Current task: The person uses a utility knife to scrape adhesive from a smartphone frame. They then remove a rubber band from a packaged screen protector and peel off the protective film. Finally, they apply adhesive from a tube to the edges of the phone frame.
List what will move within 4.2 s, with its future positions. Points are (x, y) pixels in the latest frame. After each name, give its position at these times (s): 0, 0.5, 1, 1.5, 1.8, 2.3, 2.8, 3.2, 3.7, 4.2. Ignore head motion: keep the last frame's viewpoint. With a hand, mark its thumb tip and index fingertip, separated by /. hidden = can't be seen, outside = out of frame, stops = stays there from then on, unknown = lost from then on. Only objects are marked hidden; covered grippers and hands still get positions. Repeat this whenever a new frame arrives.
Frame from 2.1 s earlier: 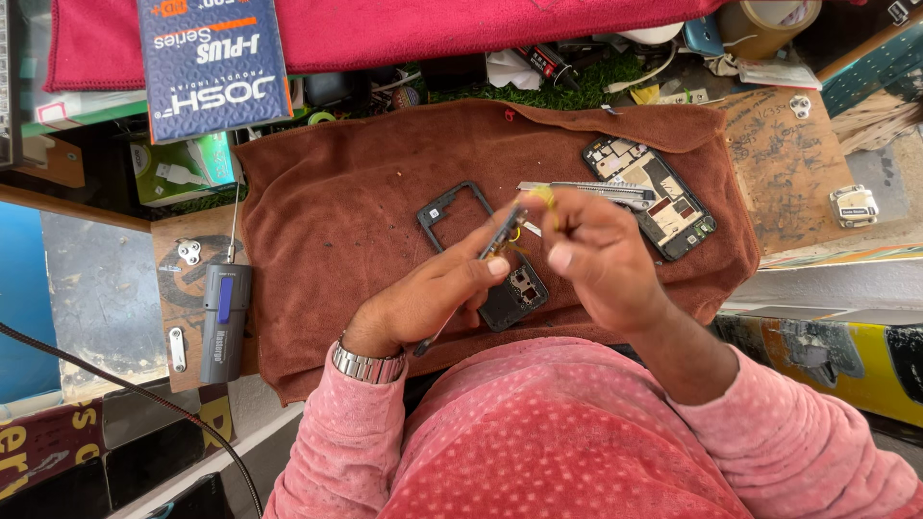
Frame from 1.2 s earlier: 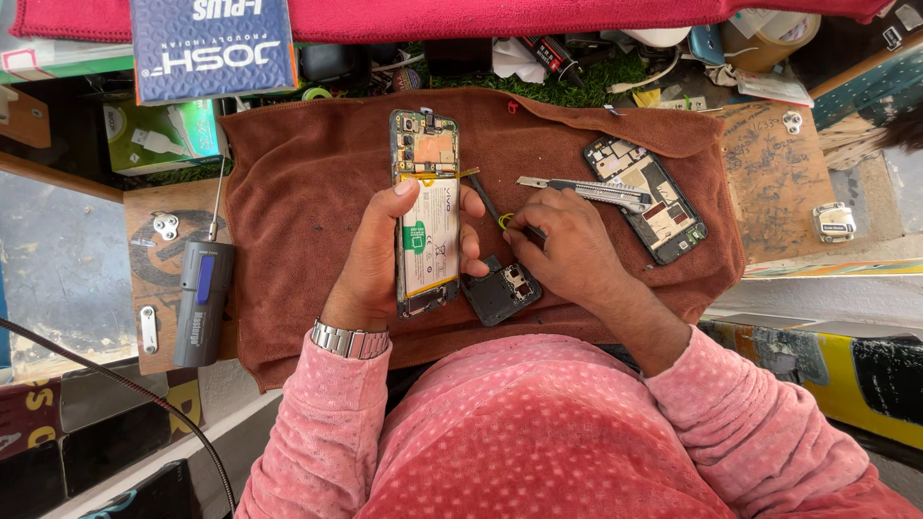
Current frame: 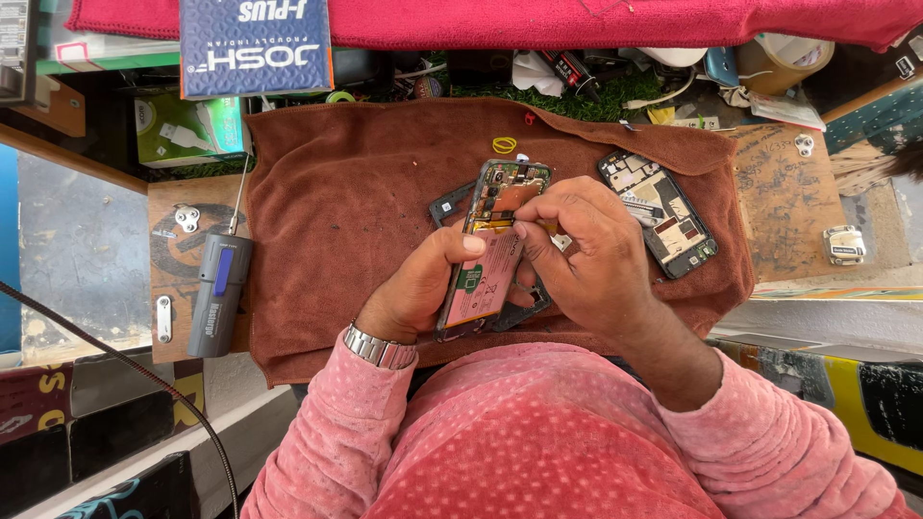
smartphone chassis: (490, 248) (493, 238) (483, 216) (458, 222) (400, 207) (407, 222) (442, 234) (475, 264) (445, 223) (435, 204)
white phone battery with green tab: (483, 274) (486, 265) (487, 238) (503, 245) (528, 248) (456, 270) (429, 266) (396, 261) stops
left hand: (474, 238)/(529, 220) (474, 195)/(537, 193) (464, 192)/(484, 151) (420, 183)/(489, 193) (339, 155)/(425, 146) (333, 164)/(441, 165) (378, 171)/(485, 182) (465, 202)/(523, 194) (392, 162)/(479, 179) (366, 169)/(441, 140)
right hand: (521, 227)/(527, 217) (497, 252)/(527, 214) (473, 291)/(493, 262) (538, 251)/(523, 262) (577, 219)/(553, 224) (466, 253)/(450, 224) (525, 215)/(529, 206) (488, 225)/(497, 218) (499, 294)/(523, 287) (439, 321)/(455, 259)

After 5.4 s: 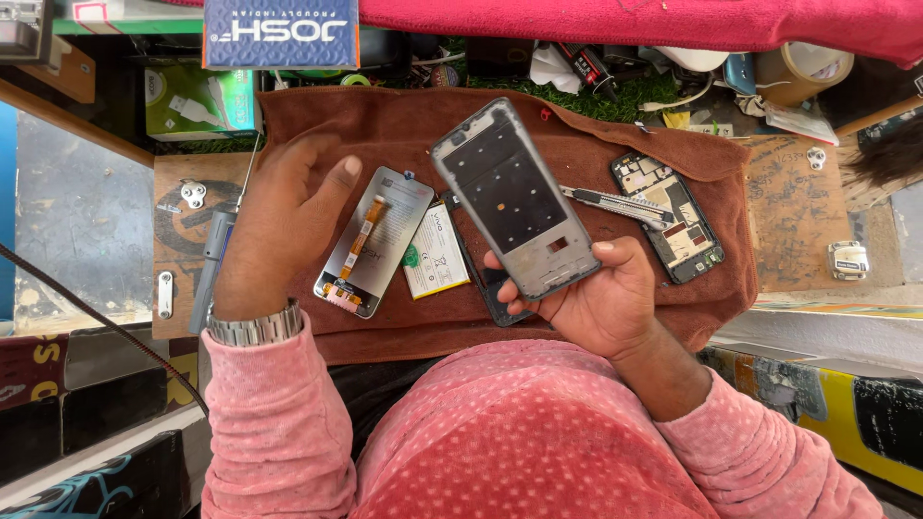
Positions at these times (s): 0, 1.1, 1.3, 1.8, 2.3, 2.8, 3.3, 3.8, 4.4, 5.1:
smartphone chassis: (515, 199) (412, 201) (407, 199) (434, 221) (460, 228) (470, 232) (486, 262) (490, 281) (481, 285) hidden
black plastic rear phone frame: (490, 277) (490, 277) (511, 250) (553, 226) stops
white tissue: (554, 68) (554, 68) (554, 68) (554, 68) (554, 68) (661, 208) (653, 216) (572, 202) (539, 212) (550, 61)
left hand: (351, 164)/(341, 148) (395, 159)/(376, 134) (372, 135)/(353, 126) (407, 139)/(399, 122) (443, 140)/(443, 127) (432, 159)/(455, 130) (434, 156)/(497, 155) (456, 182)/(546, 189) (479, 182)/(547, 193) (450, 438)/(575, 424)
right hand: (604, 243)/(517, 214) (554, 252)/(569, 256) (529, 264)/(549, 264) (601, 104)/(608, 90) (610, 33)/(620, 34) (670, 185)/(659, 188) (706, 190)/(679, 202) (568, 194)/(593, 189) (540, 218)/(546, 206) (606, 79)/(606, 60)

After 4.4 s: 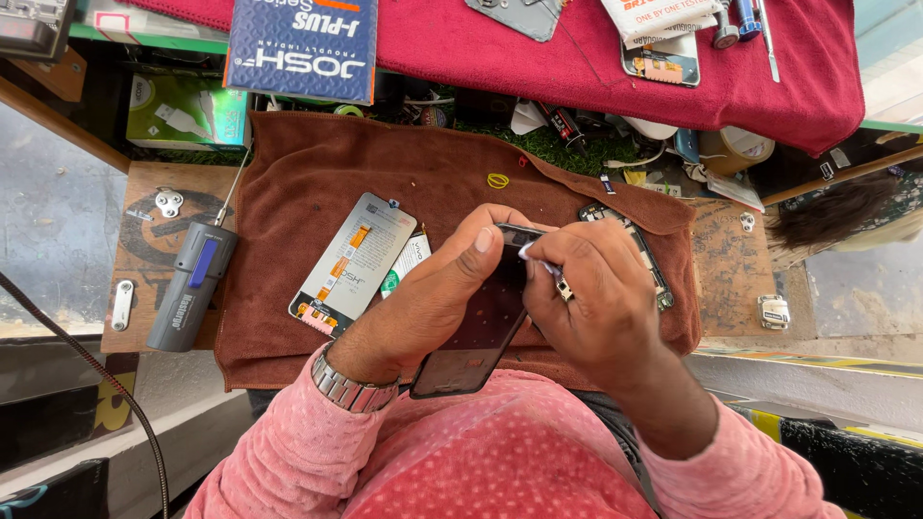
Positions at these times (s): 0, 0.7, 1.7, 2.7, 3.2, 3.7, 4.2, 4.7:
smartphone chassis: (479, 317) hidden (494, 249) (494, 249) (494, 249) (475, 280) (480, 281) (592, 409)
white tissue: (528, 252) (535, 120) stops
black and red glue tube: (562, 124) (562, 124) (631, 325) (631, 301) (616, 307) (636, 307) (629, 297) (683, 325)
small black glue cap: hidden hidden (550, 312) (533, 276) stops
left hand: (487, 225)/(541, 238) (480, 452)/(575, 446) (537, 327)/(532, 309) (532, 285)/(526, 269) (575, 303)/(564, 299) (478, 226)/(440, 235) (480, 252)/(452, 206) (545, 387)/(546, 297)
right hand: (533, 259)/(540, 250) (587, 138)/(588, 121) (587, 320)/(588, 300) (652, 285)/(608, 285) (632, 291)/(593, 291) (644, 306)/(604, 288) (652, 292)/(609, 285) (749, 349)/(674, 317)

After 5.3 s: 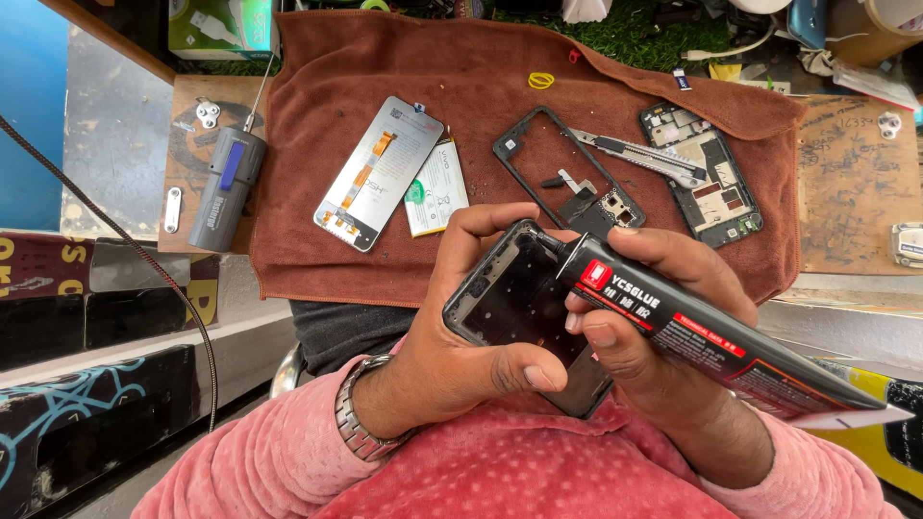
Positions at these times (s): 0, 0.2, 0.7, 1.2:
black and red glue tube: (714, 342) (711, 321) (699, 322) (696, 323)
right hand: (598, 326)/(626, 246) (609, 312)/(625, 233) (594, 305)/(612, 233) (590, 305)/(606, 235)

